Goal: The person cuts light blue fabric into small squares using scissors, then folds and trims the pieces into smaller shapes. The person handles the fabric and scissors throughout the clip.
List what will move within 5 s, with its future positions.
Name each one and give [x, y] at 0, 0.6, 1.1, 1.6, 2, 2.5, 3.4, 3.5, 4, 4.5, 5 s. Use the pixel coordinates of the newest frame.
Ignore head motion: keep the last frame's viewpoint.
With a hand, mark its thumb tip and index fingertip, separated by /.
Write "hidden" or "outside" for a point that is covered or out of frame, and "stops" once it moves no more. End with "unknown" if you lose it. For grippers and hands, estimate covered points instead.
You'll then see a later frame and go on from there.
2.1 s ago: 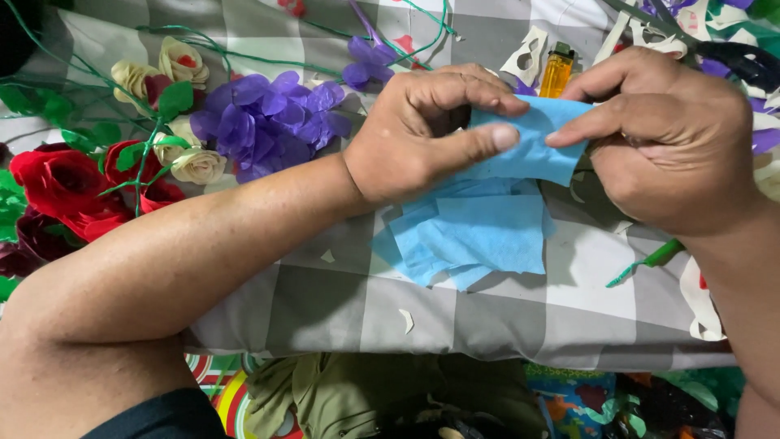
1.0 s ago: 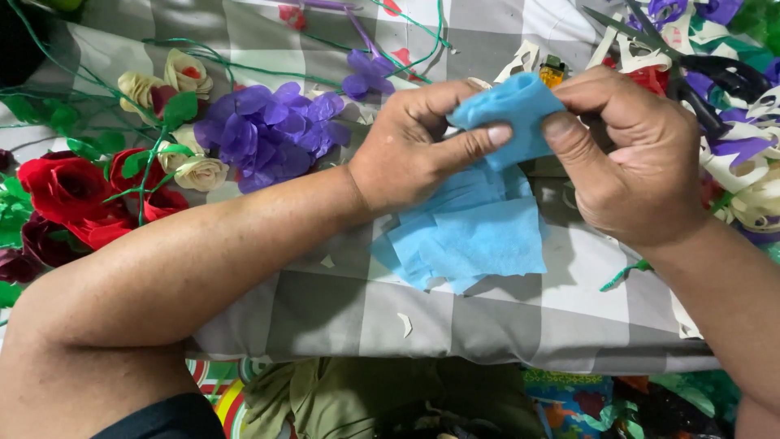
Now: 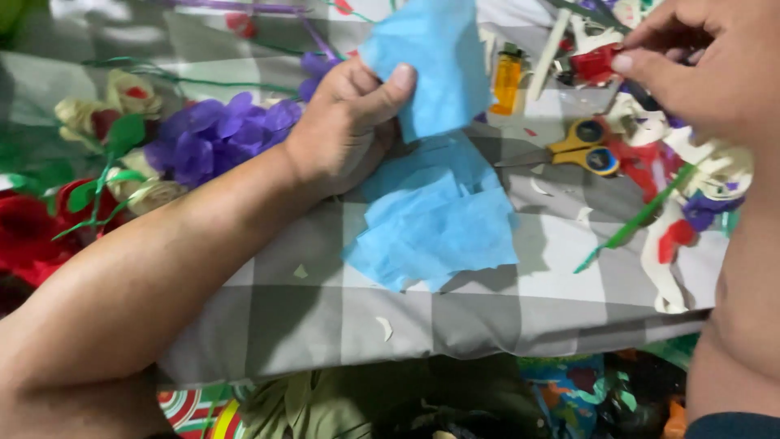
black-handled scissors: [622, 30] [624, 38] [625, 41] [631, 34] [682, 13] [623, 30] hidden hidden hidden hidden hidden
folded light blue fabric piece: [433, 63] [413, 57] [413, 61] [418, 59] [417, 55] [373, 22] [396, 8] [400, 11] [396, 9] [408, 26] [410, 42]
left hand: [411, 70]/[379, 123] [394, 53]/[417, 84] [392, 57]/[424, 78] [397, 55]/[416, 86] [398, 56]/[424, 85] [352, 22]/[359, 60] [369, 35]/[389, 36] [374, 40]/[387, 46] [373, 35]/[388, 26] [391, 47]/[413, 54] [396, 53]/[408, 62]
right hand: [621, 52]/[628, 49] [638, 79]/[649, 55] [630, 71]/[659, 25] [639, 71]/[652, 16] [692, 21]/outside [645, 77]/[601, 25] [576, 183]/[494, 142] [571, 187]/[493, 145] [565, 204]/[494, 152] [558, 213]/[498, 157] [551, 221]/[485, 167]

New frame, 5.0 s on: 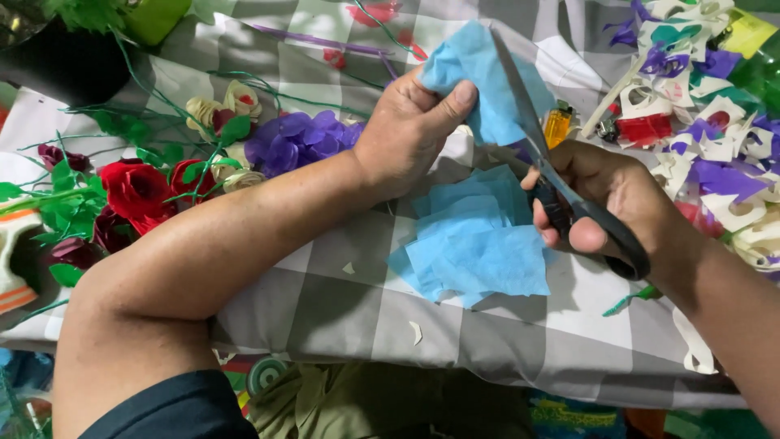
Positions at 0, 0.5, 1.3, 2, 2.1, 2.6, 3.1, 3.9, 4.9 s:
folded light blue fabric piece: [484, 83] [473, 81] [468, 53] [487, 65] [484, 67] [493, 74] [478, 65] [498, 72] [499, 85]
left hand: [472, 90]/[479, 98] [465, 83]/[469, 100] [449, 52]/[459, 73] [467, 75]/[479, 94] [466, 75]/[475, 97] [476, 80]/[438, 117] [467, 61]/[462, 86] [483, 79]/[444, 118] [489, 91]/[466, 121]
right hand: [586, 239]/[530, 194] [578, 238]/[528, 191] [596, 216]/[527, 185] [611, 215]/[529, 188] [604, 217]/[530, 189] [597, 216]/[527, 183] [574, 227]/[535, 191] [607, 215]/[533, 186] [591, 216]/[526, 187]

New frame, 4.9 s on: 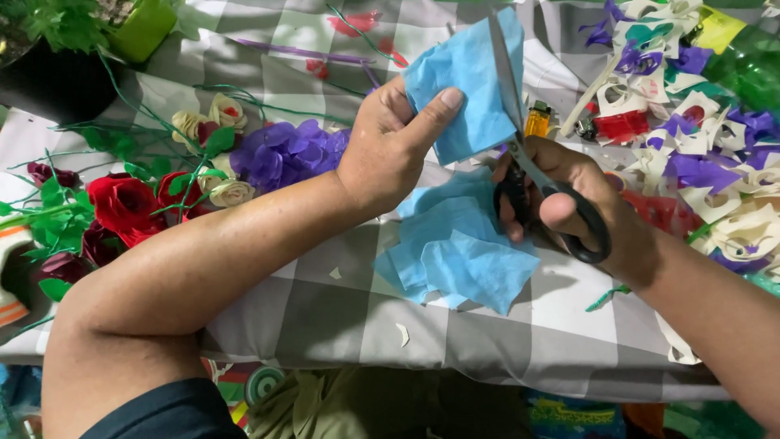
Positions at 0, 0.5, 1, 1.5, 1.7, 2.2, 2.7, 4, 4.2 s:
black-handled scissors: [522, 159] [524, 162] [526, 167] [526, 164] [529, 166] [594, 147] [649, 100] [623, 115] [623, 115]
pile of light blue fabric squares: [453, 241] [453, 241] [453, 241] [453, 241] [453, 241] [453, 241] [453, 241] [436, 255] [446, 265]
folded light blue fabric piece: [466, 88] [460, 85] [479, 107] [467, 106] [469, 105] [473, 122] [464, 256] hidden hidden
left hand: [455, 94]/[437, 124] [457, 85]/[402, 121] [468, 110]/[430, 141] [464, 103]/[426, 131] [463, 105]/[432, 128] [468, 125]/[455, 143] [464, 257]/[475, 245] [447, 418]/[443, 415] [450, 423]/[448, 418]
right hand: [557, 210]/[501, 186] [533, 216]/[510, 185] [553, 213]/[498, 184] [531, 218]/[511, 185] [531, 219]/[512, 184] [548, 182]/[582, 115] [642, 154]/[672, 88] [473, 306]/[407, 194] [460, 305]/[439, 227]

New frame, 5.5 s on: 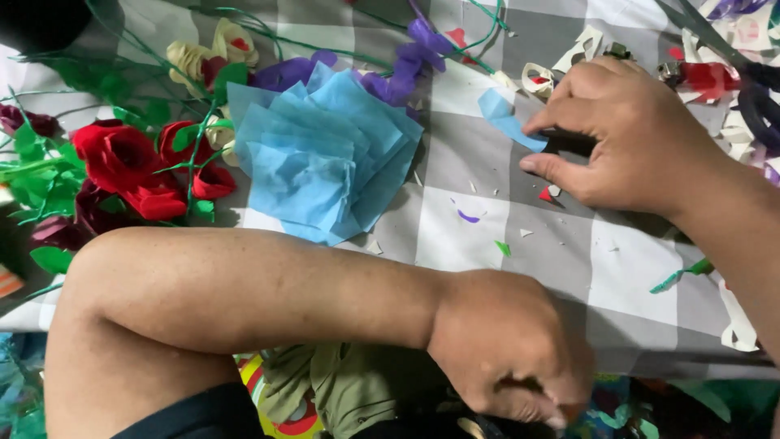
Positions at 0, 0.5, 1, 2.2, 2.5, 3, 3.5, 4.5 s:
folded light blue fabric piece: [305, 189] [305, 189] [305, 189] [305, 189] [305, 189] [305, 189] [305, 189] [287, 181]
narrow light blue fabric strip: [509, 121] [590, 82] [601, 138] [600, 140] [595, 153] outside [752, 386] hidden
left hand: [556, 423]/[535, 399] [576, 164]/[572, 135] [563, 129]/[554, 139] [560, 126]/[551, 142] [566, 130]/[554, 144] [572, 144]/[583, 158] [567, 332]/[556, 318] [566, 344]/[561, 324]
right hand: [525, 165]/[527, 129] [628, 81]/[611, 86] [660, 118]/[620, 135] [628, 145]/[613, 141] [624, 152]/[603, 143] [753, 205]/[770, 219] [627, 76]/[616, 62] [320, 146]/[319, 133]

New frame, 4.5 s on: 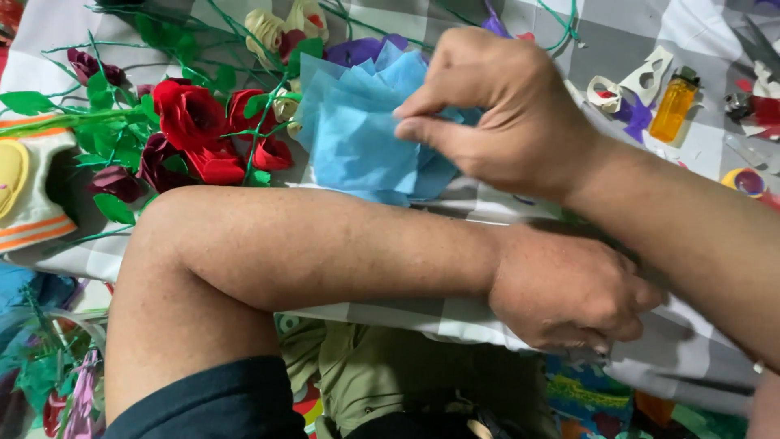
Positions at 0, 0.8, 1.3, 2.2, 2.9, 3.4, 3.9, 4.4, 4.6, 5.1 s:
folded light blue fabric piece: [372, 152] [706, 117] [718, 158] [697, 158] [716, 160] [696, 154] [685, 166] [696, 173] [697, 171] [708, 163]
small light blue fabric square: [420, 152] [527, 121] stops
left hand: [608, 355]/[601, 335] [684, 259]/[650, 263] [667, 167]/[658, 151] [650, 143]/[644, 136] [637, 151]/[652, 146] [660, 151]/[646, 152] [649, 166]/[649, 150] [634, 169]/[658, 163] [613, 166]/[654, 164] [653, 173]/[647, 148]
right hand: [394, 125]/[399, 112] outside/[776, 106] [769, 152]/[755, 148] [691, 164]/[707, 143] [761, 145]/[741, 183] [744, 165]/[734, 157] [697, 189]/[714, 156] [760, 180]/[729, 187] [754, 169]/[727, 180] [706, 202]/[706, 117]

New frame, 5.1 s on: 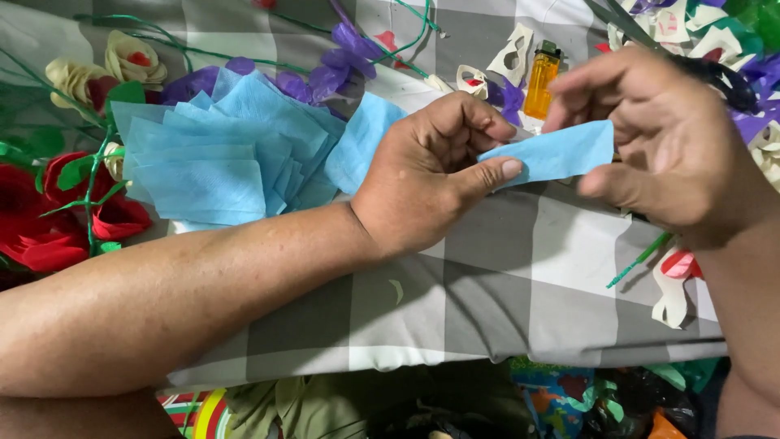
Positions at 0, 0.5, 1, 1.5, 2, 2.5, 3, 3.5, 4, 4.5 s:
folded light blue fabric piece: [551, 154] [563, 162] [529, 147] [536, 149] [538, 177] [539, 177] [535, 152] [557, 160] [543, 156] [536, 163]
left hand: [517, 166]/[505, 142] [533, 179]/[529, 166] [514, 152]/[499, 153] [521, 164]/[508, 159] [513, 164]/[521, 160] [523, 175]/[520, 165] [519, 172]/[507, 147] [525, 164]/[520, 189] [520, 171]/[500, 177] [525, 178]/[502, 189]
right hand: [572, 185]/[558, 97] [550, 169]/[553, 172] [538, 170]/[538, 141] [538, 164]/[551, 162] [552, 161]/[540, 169] [559, 157]/[537, 169] [527, 179]/[526, 164] [547, 177]/[550, 144] [579, 142]/[568, 92] [533, 164]/[533, 159]

